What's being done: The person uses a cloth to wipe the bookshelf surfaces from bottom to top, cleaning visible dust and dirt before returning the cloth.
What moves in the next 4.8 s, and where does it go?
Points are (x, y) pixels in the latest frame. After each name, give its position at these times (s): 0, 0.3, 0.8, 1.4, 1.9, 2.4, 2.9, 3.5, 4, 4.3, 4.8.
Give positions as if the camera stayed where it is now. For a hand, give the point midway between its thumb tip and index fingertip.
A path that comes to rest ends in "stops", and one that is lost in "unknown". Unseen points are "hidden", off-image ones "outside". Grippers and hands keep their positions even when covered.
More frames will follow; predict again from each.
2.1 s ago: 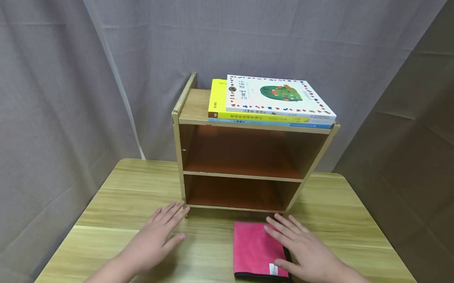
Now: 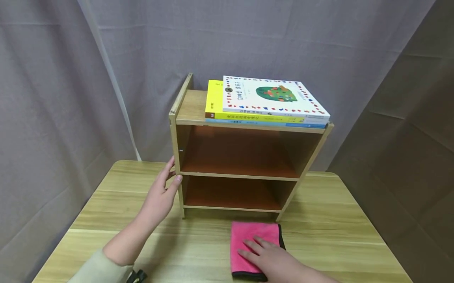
pink cloth with black trim: (255, 249) (256, 249) (256, 249) (255, 247) (255, 247) (256, 247) (257, 248) (257, 244) (258, 239) (260, 237) (262, 232)
left hand: (187, 165) (187, 164) (187, 162) (188, 162) (188, 161) (188, 159) (190, 158) (193, 157) unknown
right hand: (251, 267) (250, 267) (256, 260) (257, 250) (257, 250) (258, 252) (260, 253) (262, 252) (264, 249) (268, 246) (270, 241)

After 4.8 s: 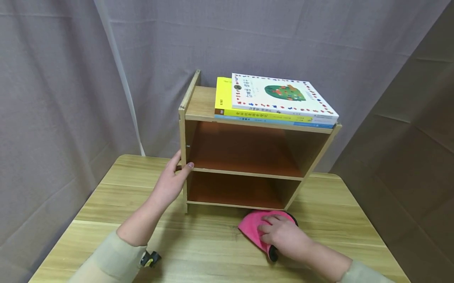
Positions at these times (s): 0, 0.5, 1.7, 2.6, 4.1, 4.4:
pink cloth with black trim: (265, 230) (265, 229) (259, 225) (257, 224) (239, 224) (235, 223)
right hand: (272, 239) (272, 235) (269, 226) (269, 223) (253, 222) (247, 221)

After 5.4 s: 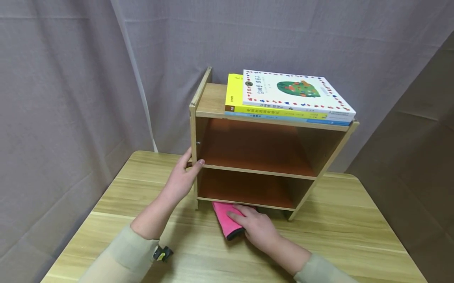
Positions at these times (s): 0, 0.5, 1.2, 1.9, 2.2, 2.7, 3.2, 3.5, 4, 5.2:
pink cloth with black trim: (231, 219) (226, 217) (223, 214) (222, 210) (220, 209) (216, 209) (212, 210) (211, 210) (209, 211) (209, 216)
right hand: (243, 217) (239, 216) (229, 215) (223, 207) (222, 205) (216, 206) (210, 207) (211, 208) (211, 213) (214, 216)

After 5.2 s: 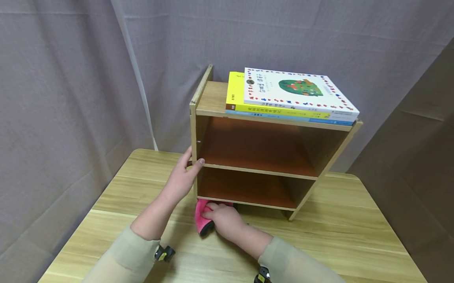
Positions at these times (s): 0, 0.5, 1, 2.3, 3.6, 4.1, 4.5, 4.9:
pink cloth with black trim: (209, 215) (217, 218) (230, 220) (277, 233) (314, 231) (309, 228) (304, 229) (300, 230)
right hand: (213, 215) (225, 219) (239, 224) (284, 238) (324, 236) (319, 222) (308, 221) (307, 217)

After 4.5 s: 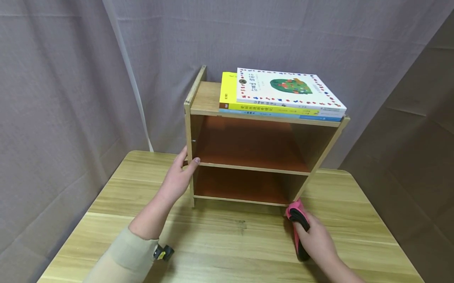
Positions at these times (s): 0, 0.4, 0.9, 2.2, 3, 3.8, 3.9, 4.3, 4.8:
pink cloth with black trim: (299, 224) (295, 225) (291, 227) (285, 222) (283, 211) (280, 208) stops
right hand: (302, 217) (302, 212) (303, 213) (292, 211) (278, 218) (277, 217) stops

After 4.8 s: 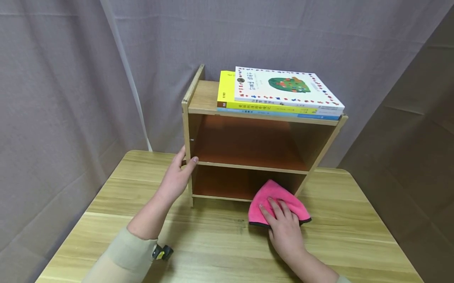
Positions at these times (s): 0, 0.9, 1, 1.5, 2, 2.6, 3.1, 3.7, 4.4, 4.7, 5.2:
pink cloth with black trim: (277, 205) (265, 205) (265, 204) (262, 204) (257, 203) (252, 203) (247, 202) (241, 201) (234, 201) stops
right hand: (272, 215) (262, 214) (261, 213) (257, 213) (253, 213) (247, 213) (242, 212) (237, 211) (231, 210) (228, 210) (226, 210)

